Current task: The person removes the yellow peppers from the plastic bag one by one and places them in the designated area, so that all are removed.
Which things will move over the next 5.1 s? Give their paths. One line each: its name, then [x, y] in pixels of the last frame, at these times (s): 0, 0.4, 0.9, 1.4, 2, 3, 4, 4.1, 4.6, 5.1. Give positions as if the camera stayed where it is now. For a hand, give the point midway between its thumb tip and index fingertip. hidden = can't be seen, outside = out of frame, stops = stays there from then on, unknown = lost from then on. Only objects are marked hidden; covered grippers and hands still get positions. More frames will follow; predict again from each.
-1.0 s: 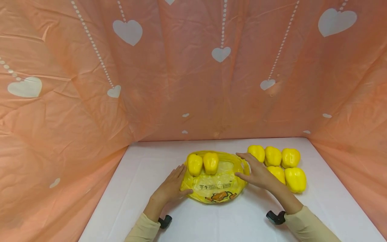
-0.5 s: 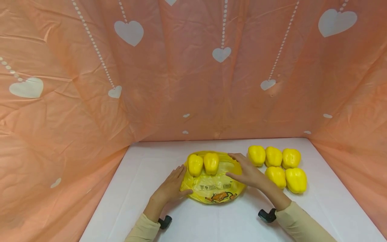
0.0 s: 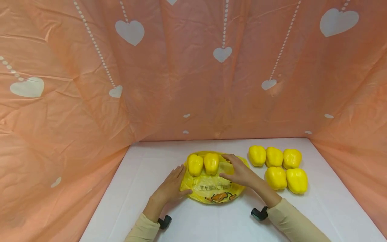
yellow bell pepper: [211, 163] [211, 163] [211, 163] [211, 163] [210, 163] [210, 163] [224, 161] [226, 161] [236, 162] [246, 162]
right hand: [219, 165] [215, 164] [213, 163] [211, 163] [210, 163] [211, 163] [225, 161] [227, 162] [237, 162] [247, 163]

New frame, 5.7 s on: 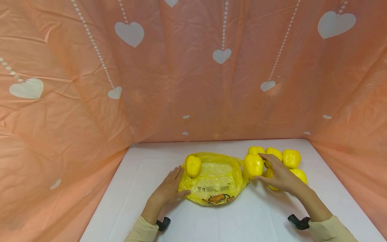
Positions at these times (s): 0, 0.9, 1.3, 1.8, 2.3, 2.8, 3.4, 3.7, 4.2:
yellow bell pepper: [253, 166] [256, 173] stops
right hand: [256, 166] [258, 173] [257, 175] [257, 176] [257, 175] [255, 171] [242, 166] [233, 165] [220, 166]

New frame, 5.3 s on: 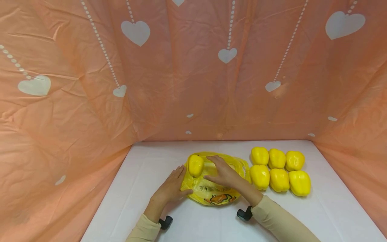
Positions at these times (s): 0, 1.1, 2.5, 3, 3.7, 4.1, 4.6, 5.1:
yellow bell pepper: [195, 165] [195, 165] [196, 165] [199, 164] [204, 163] [210, 162] [216, 161] [222, 161]

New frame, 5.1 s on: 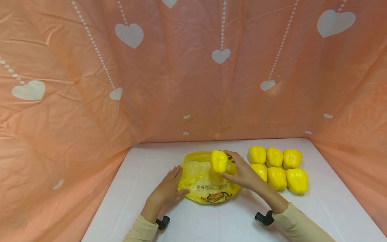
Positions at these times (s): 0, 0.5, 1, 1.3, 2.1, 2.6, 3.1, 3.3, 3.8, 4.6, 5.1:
yellow bell pepper: [220, 161] [225, 163] [231, 167] [234, 169] [240, 177] [244, 183] [246, 188] [248, 190] [253, 197] [261, 202] [264, 202]
right hand: [220, 163] [226, 165] [232, 168] [235, 170] [243, 178] [246, 184] [248, 189] [250, 191] [255, 197] [262, 202] [265, 201]

